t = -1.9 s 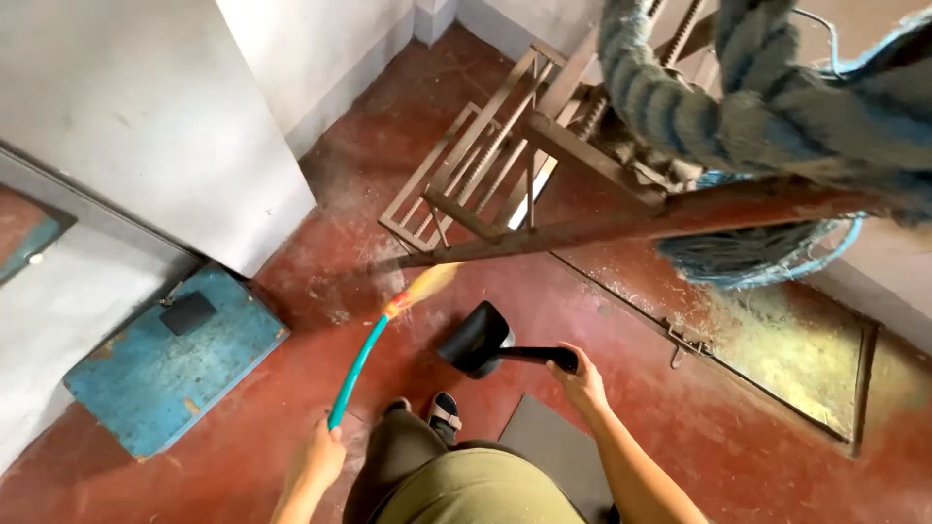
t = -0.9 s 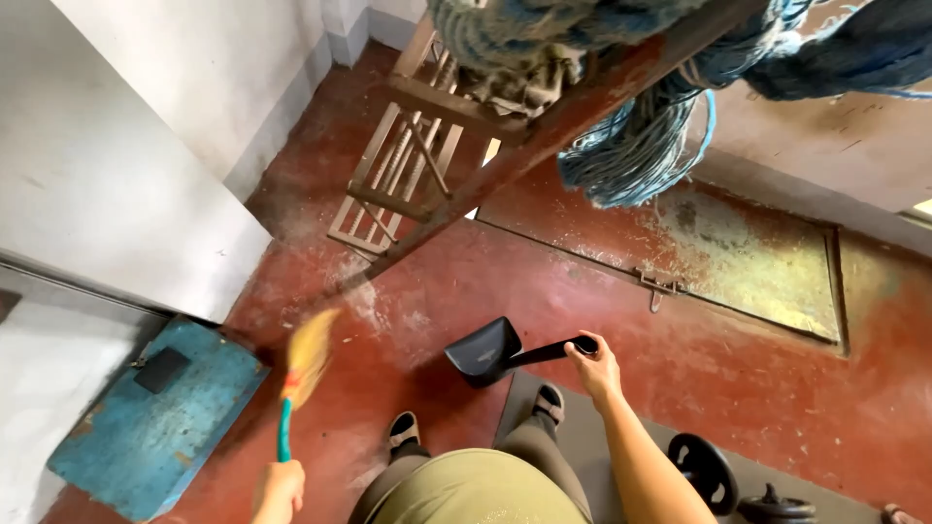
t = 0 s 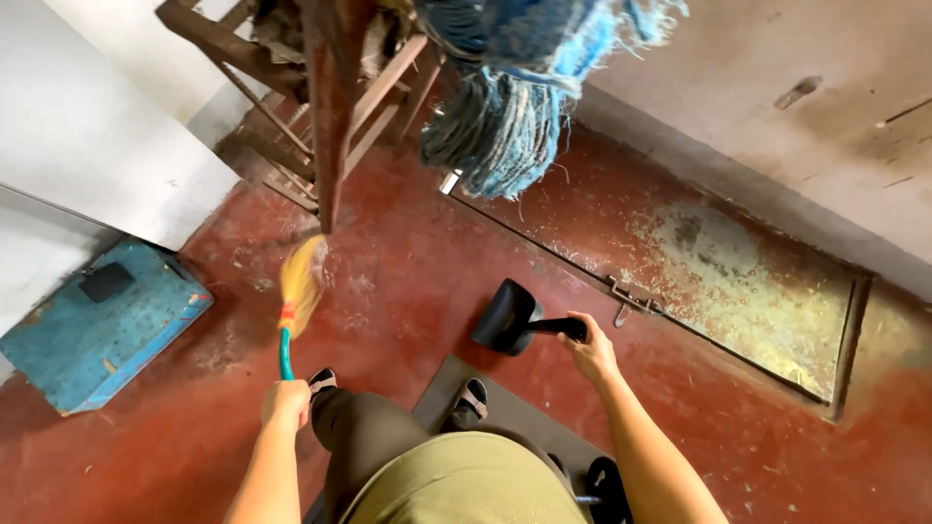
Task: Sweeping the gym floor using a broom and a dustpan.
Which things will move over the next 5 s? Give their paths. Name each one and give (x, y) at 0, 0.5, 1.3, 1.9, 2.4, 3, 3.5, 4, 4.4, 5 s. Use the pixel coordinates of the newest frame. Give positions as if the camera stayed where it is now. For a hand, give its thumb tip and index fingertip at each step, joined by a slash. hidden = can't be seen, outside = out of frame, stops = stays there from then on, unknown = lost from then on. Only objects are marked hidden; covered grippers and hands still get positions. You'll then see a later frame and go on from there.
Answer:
straw broom with teal handle: (285, 333) (446, 312) (508, 285) (457, 246) (538, 168) (470, 195) (540, 76) (620, 71) (587, 33) (597, 40)
black long-handled dustpan: (514, 320) (542, 332) (588, 303) (652, 233) (683, 176) (650, 117) (662, 108) (685, 105) (688, 106) (695, 102)
left hand: (295, 394)/(306, 400) (381, 378)/(377, 380) (421, 314)/(414, 314) (469, 279)/(465, 287) (532, 269)/(510, 268) (500, 248)/(494, 249) (546, 169)/(532, 171) (605, 105)/(587, 107) (592, 82)/(577, 92) (592, 90)/(577, 99)
right hand: (561, 339)/(571, 316) (585, 360)/(595, 338) (622, 311)/(637, 299) (705, 273)/(712, 259) (733, 194)/(737, 182) (708, 141)/(717, 133) (738, 117)/(746, 110) (755, 107)/(765, 99) (747, 112)/(761, 106) (757, 109)/(769, 106)

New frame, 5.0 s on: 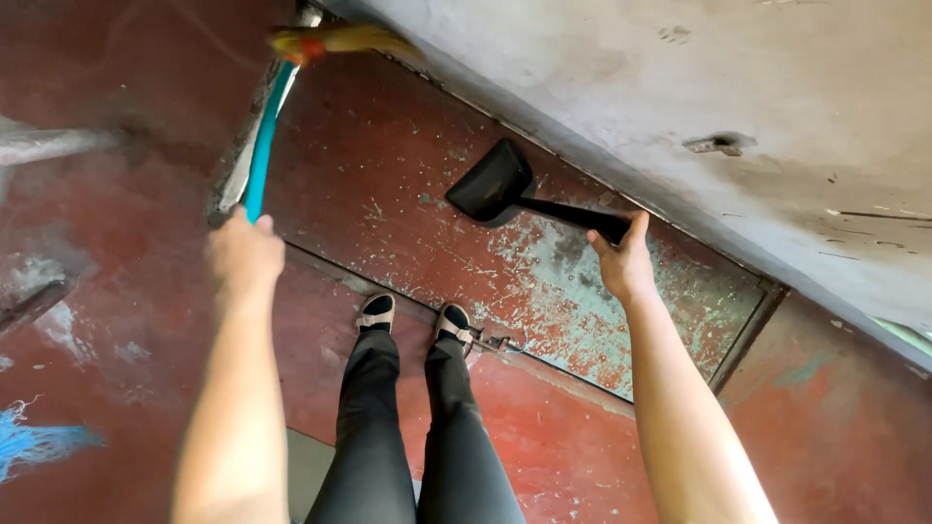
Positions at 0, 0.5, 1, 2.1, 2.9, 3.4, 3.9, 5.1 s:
straw broom with teal handle: (281, 83) (278, 94) (412, 223) (375, 294) (192, 278) (242, 286) (129, 270) (335, 350)
black long-handled dustpan: (501, 189) (499, 191) (489, 204) (462, 284) (412, 307) (394, 315) (401, 316) (407, 324)
left hand: (264, 224)/(251, 227) (239, 252)/(223, 240) (378, 321)/(378, 327) (314, 431)/(308, 424) (132, 387)/(140, 350) (223, 351)/(215, 332) (157, 362)/(137, 340) (286, 458)/(292, 457)
right hand: (591, 228)/(617, 216) (598, 239)/(628, 229) (582, 235)/(611, 224) (543, 341)/(568, 323) (479, 382)/(496, 356) (452, 399)/(464, 370) (452, 396)/(463, 367) (463, 387)/(482, 362)

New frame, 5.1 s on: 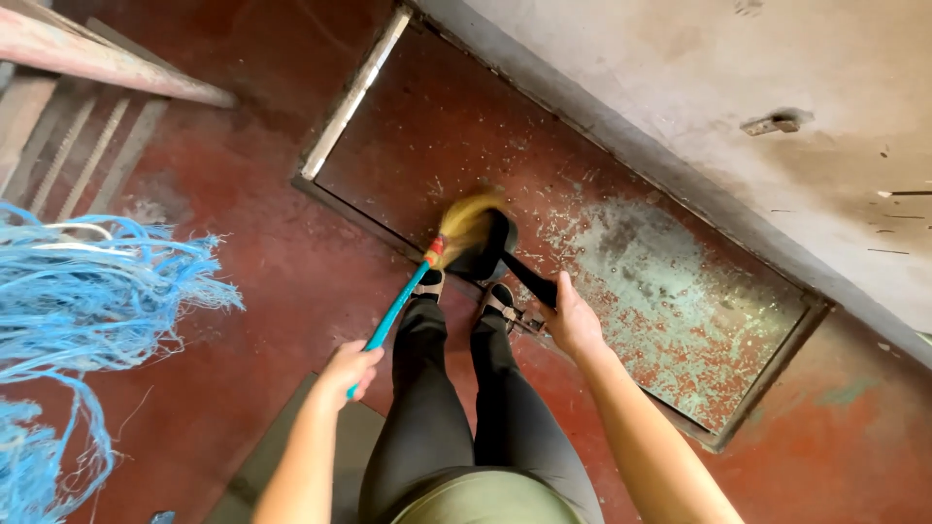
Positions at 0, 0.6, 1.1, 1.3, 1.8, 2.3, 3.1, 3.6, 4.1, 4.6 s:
straw broom with teal handle: (422, 269) (314, 220) (429, 260) (460, 237) (365, 202) (477, 289) (570, 341) (555, 345) (628, 349) (539, 310)
black long-handled dustpan: (491, 247) (514, 261) (561, 276) (568, 283) (577, 291) (588, 336) (718, 381) (706, 391) (711, 390) (732, 386)
left hand: (374, 353)/(376, 358) (312, 325)/(310, 332) (394, 326)/(390, 333) (372, 355)/(359, 325) (362, 285)/(347, 265) (402, 357)/(400, 336) (517, 450)/(502, 420) (557, 421)/(557, 422) (565, 457)/(543, 443) (535, 369)/(530, 375)
right hand: (536, 306)/(554, 288) (581, 315)/(601, 301) (608, 324)/(628, 308) (628, 328)/(646, 317) (644, 375)/(670, 366) (663, 424)/(688, 419) (766, 462)/(784, 445) (768, 474)/(781, 458) (791, 476)/(805, 464) (798, 472)/(813, 464)

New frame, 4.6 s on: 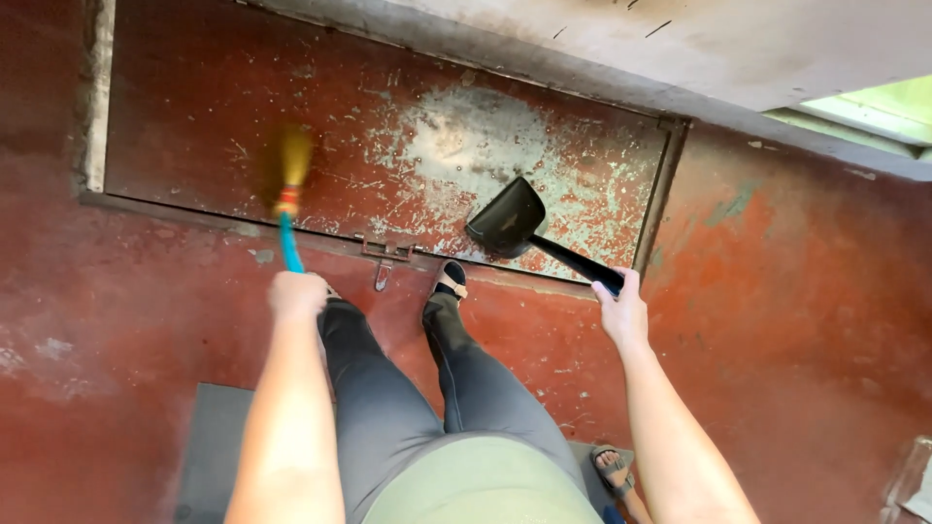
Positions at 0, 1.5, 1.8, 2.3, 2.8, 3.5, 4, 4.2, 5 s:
straw broom with teal handle: (285, 220) (367, 220) (342, 120) (444, 198) (379, 214) (420, 144) (564, 261) (528, 221) (565, 257)
black long-handled dustpan: (515, 223) (527, 220) (547, 223) (555, 222) (542, 232) (621, 233) (656, 252) (658, 252) (648, 259)
left hand: (305, 283)/(312, 292) (309, 327)/(304, 323) (347, 203)/(336, 213) (406, 277)/(382, 275) (289, 314)/(282, 314) (429, 235)/(413, 235) (509, 382)/(488, 364) (497, 336)/(474, 331) (498, 366)/(485, 352)
right hand: (595, 283)/(614, 269) (613, 276)/(633, 270) (620, 294)/(638, 293) (614, 280)/(635, 279) (618, 299)/(641, 301) (688, 277)/(704, 277) (718, 292)/(731, 282) (716, 306)/(727, 294) (703, 313)/(719, 301)

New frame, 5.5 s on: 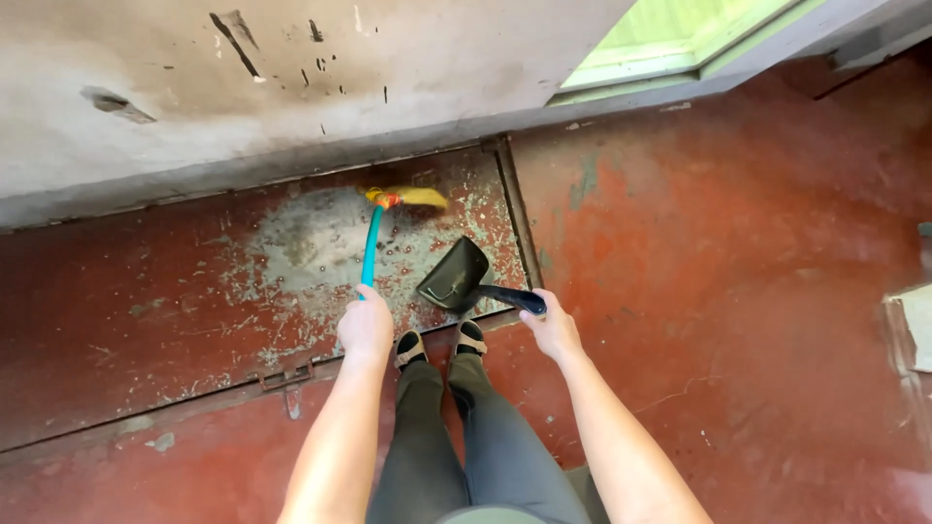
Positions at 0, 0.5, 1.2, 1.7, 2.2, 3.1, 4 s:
straw broom with teal handle: (377, 217) (366, 339) (311, 325) (404, 275) (436, 278) (401, 284) (328, 266)
black long-handled dustpan: (462, 279) (472, 289) (527, 258) (559, 292) (572, 302) (513, 278) (525, 257)
left hand: (372, 306)/(354, 287) (323, 470)/(317, 462) (293, 446)/(276, 431) (408, 378)/(414, 376) (448, 354)/(464, 355) (442, 343)/(440, 345) (377, 321)/(381, 324)
right hand: (526, 316)/(538, 292) (535, 300)/(550, 285) (692, 284)/(697, 280) (725, 241)/(713, 222) (641, 239)/(640, 219) (590, 274)/(609, 273) (627, 260)/(628, 248)

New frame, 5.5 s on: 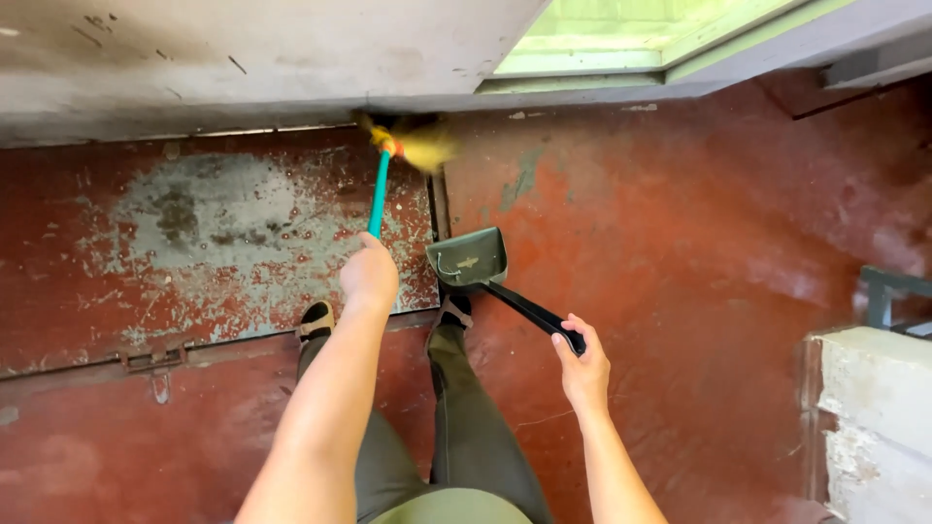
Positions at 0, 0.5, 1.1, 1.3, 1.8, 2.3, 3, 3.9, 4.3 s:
straw broom with teal handle: (384, 163) (357, 154) (351, 160) (412, 221) (375, 182) (358, 257) (317, 316) (267, 405) (379, 345)
black long-handled dustpan: (475, 263) (490, 272) (490, 276) (489, 280) (485, 281) (485, 291) (491, 300) (486, 315) (507, 316)
left hand: (372, 262)/(360, 241) (367, 267)/(348, 248) (361, 287)/(340, 264) (375, 320)/(369, 292) (362, 309)/(350, 278) (281, 413)/(275, 373) (340, 403)/(342, 409) (304, 495)/(313, 502) (329, 478)/(320, 458)
right hand: (556, 334)/(563, 324) (566, 353)/(573, 342) (566, 382)/(569, 372) (529, 368)/(537, 361) (491, 360)/(499, 344) (524, 370)/(532, 351) (535, 372)/(536, 351) (547, 379)/(543, 351) (597, 329)/(599, 304)

